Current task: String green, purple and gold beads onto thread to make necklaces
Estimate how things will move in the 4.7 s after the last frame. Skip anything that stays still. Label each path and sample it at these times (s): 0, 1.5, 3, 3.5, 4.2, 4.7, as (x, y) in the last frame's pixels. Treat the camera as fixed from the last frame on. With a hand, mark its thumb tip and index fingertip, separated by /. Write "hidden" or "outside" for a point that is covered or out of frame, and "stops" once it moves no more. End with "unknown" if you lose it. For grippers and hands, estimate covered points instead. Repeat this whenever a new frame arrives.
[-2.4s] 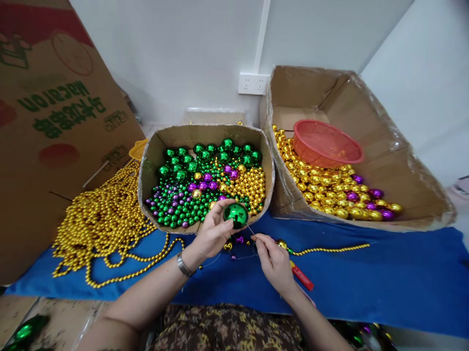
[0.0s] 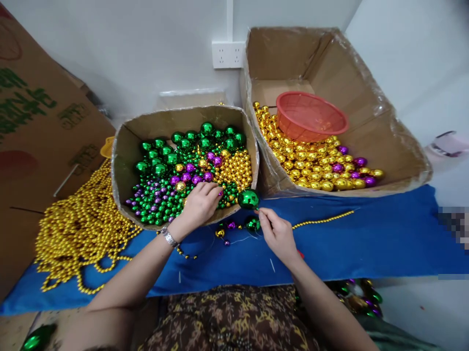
long beading needle: (256, 208) (223, 202) (248, 233) (247, 230) (245, 217) (422, 172)
large green bead: (248, 199) (232, 212) (241, 226) (235, 242) (238, 234) (224, 236)
small gold bead: hidden (214, 188) (234, 216) hidden hidden hidden
left hand: (221, 195)/(225, 190) (213, 187)/(215, 186) (233, 209)/(233, 210) (237, 225)/(241, 225) (246, 238)/(245, 217) (232, 236)/(245, 229)
right hand: (261, 215)/(255, 213) (249, 224)/(243, 222) (252, 237)/(248, 237) (254, 239)/(248, 233) (249, 224)/(241, 225) (373, 201)/(359, 208)

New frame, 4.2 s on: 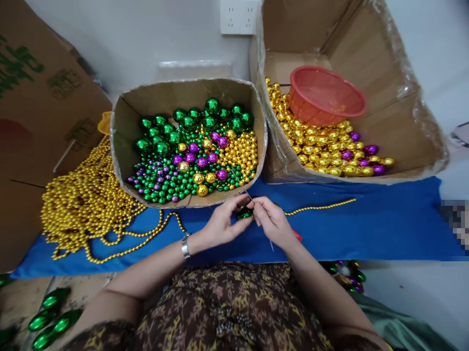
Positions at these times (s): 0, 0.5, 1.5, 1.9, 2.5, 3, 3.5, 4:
long beading needle: (250, 198) outside (269, 176) (259, 184) (256, 191) (250, 191) (253, 196) (232, 197)
large green bead: (245, 213) (230, 214) (201, 217) stops
large purple bead: hidden hidden (220, 175) (220, 175) (220, 175) (222, 174) (215, 163) (207, 170)
left hand: (250, 218)/(250, 198) (234, 217)/(247, 212) (190, 180)/(190, 180) (160, 170)/(162, 167) (177, 175)/(179, 171) (221, 178)/(222, 173) (219, 165)/(219, 156) (204, 166)/(210, 165)
right hand: (254, 205)/(246, 206) (400, 181)/(382, 188) (272, 203)/(263, 203) (265, 205)/(257, 205) (262, 206)/(253, 206) (258, 207)/(250, 207) (260, 209)/(252, 207) (249, 214)/(241, 211)

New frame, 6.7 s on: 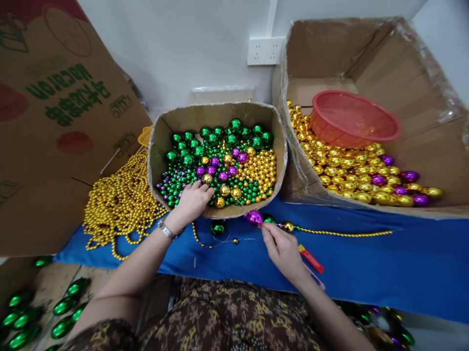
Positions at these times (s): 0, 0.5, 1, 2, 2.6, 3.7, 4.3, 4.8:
long beading needle: (259, 223) (259, 225) (233, 205) (241, 214) (236, 205) (242, 210) stops
small green bead: hidden hidden (219, 191) (236, 208) (241, 209) (240, 208) (244, 213) (243, 213)
medium gold bead: (207, 179) (207, 179) (207, 179) (207, 179) (211, 181) (231, 198) (229, 200) (228, 200)
left hand: (208, 196)/(212, 198) (208, 196)/(213, 197) (218, 190)/(221, 186) (230, 209)/(232, 190) (211, 186)/(212, 174) (233, 202)/(230, 189) (233, 205)/(229, 192) (233, 205)/(226, 193)

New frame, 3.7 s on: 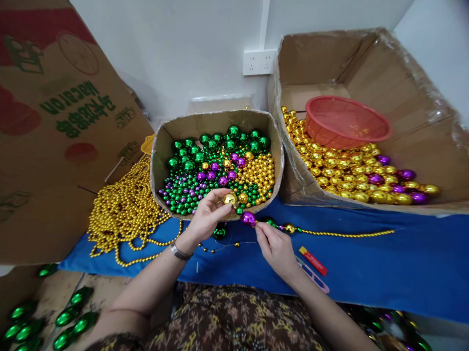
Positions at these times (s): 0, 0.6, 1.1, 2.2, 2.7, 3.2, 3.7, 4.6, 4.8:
long beading needle: (241, 213) (239, 212) (238, 211) (246, 221) (247, 222) (237, 217) (237, 215) (267, 234) (263, 226)
large purple bead: (248, 218) (252, 223) (252, 223) (250, 225) (253, 230) (249, 227) (249, 227) (263, 249) (261, 246)
small green bead: (240, 211) (244, 216) (243, 216) (243, 218) (247, 223) (240, 220) (241, 219) hidden hidden
medium gold bead: (229, 200) (228, 202) (227, 203) (232, 207) (239, 213) (230, 211) (230, 211) (263, 240) hidden
small purple bead: hidden hidden hidden hidden hidden (209, 194) (217, 199) hidden hidden
left hand: (232, 204)/(229, 192) (232, 208)/(228, 195) (232, 208)/(225, 197) (236, 215)/(232, 201) (204, 193)/(203, 186) (207, 192)/(211, 188) (217, 199)/(217, 192) (263, 232)/(264, 232) (267, 221)/(266, 221)
right hand: (258, 229)/(252, 226) (263, 230)/(258, 230) (263, 231)/(259, 232) (256, 230)/(254, 232) (258, 232)/(254, 227) (257, 230)/(253, 225) (258, 229)/(254, 225) (270, 241)/(261, 228) (262, 239)/(254, 238)

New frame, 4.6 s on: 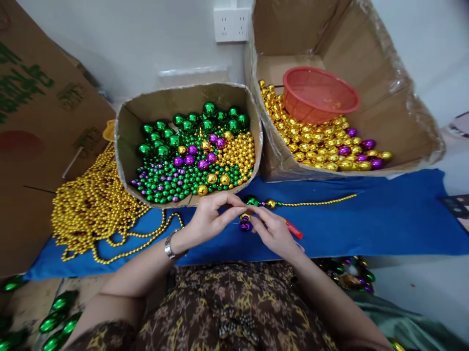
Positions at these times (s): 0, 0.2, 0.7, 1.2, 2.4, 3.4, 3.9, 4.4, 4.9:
long beading needle: (248, 211) (243, 204) (256, 210) (402, 155) (300, 169) (262, 182) (244, 194) (239, 193) (243, 198)
large purple bead: (245, 225) (243, 223) hidden hidden (204, 216) stops
medium gold bead: (245, 217) hidden hidden hidden (221, 219) stops
large green bead: hidden hidden hidden hidden hidden (183, 147) (210, 173) (211, 179) (226, 186)
left hand: (243, 209)/(244, 210) (245, 198)/(244, 198) (263, 243)/(263, 227) (231, 224)/(228, 222) (212, 148)/(212, 146) (178, 137)/(183, 135) (203, 161)/(214, 158) (205, 167)/(218, 166) (227, 189)/(230, 174)
right hand: (251, 217)/(243, 207) (244, 216)/(237, 216) (263, 210)/(251, 211) (358, 183)/(348, 185) (295, 196)/(285, 191) (267, 202)/(259, 197) (260, 210)/(252, 204) (260, 210)/(250, 205) (255, 208)/(247, 205)

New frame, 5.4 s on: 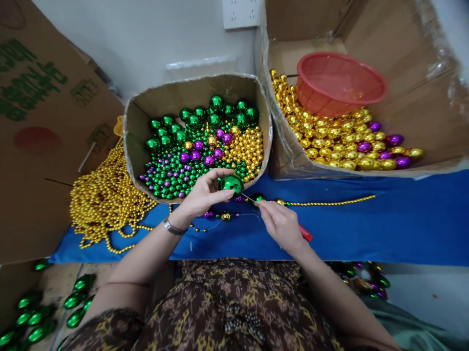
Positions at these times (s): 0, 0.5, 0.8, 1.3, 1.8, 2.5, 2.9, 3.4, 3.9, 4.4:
long beading needle: (248, 198) (251, 200) (240, 179) (250, 172) (241, 178) (259, 218) (257, 197) (292, 186) (426, 162) (322, 181)
large green bead: (232, 186) (238, 190) (255, 193) (263, 189) (255, 191) (255, 221) (260, 217) (262, 226) (243, 224) (223, 221)
small gold bead: hidden hidden hidden (238, 150) (233, 164) hidden hidden hidden (233, 217) (234, 216)
left hand: (234, 191)/(234, 173) (234, 195)/(232, 166) (236, 154)/(237, 152) (238, 154)/(241, 151) (231, 161)/(233, 162) (252, 212)/(253, 213) (251, 188)/(257, 187) (274, 238)/(276, 224) (236, 222)/(226, 215) (224, 185)/(223, 179)
right hand: (261, 207)/(253, 203) (260, 207)/(253, 204) (268, 203)/(261, 201) (272, 201)/(266, 202) (266, 204)/(261, 202) (264, 223)/(260, 225) (265, 211)/(255, 209) (287, 211)/(275, 214) (368, 195)/(355, 196) (311, 201)/(302, 195)

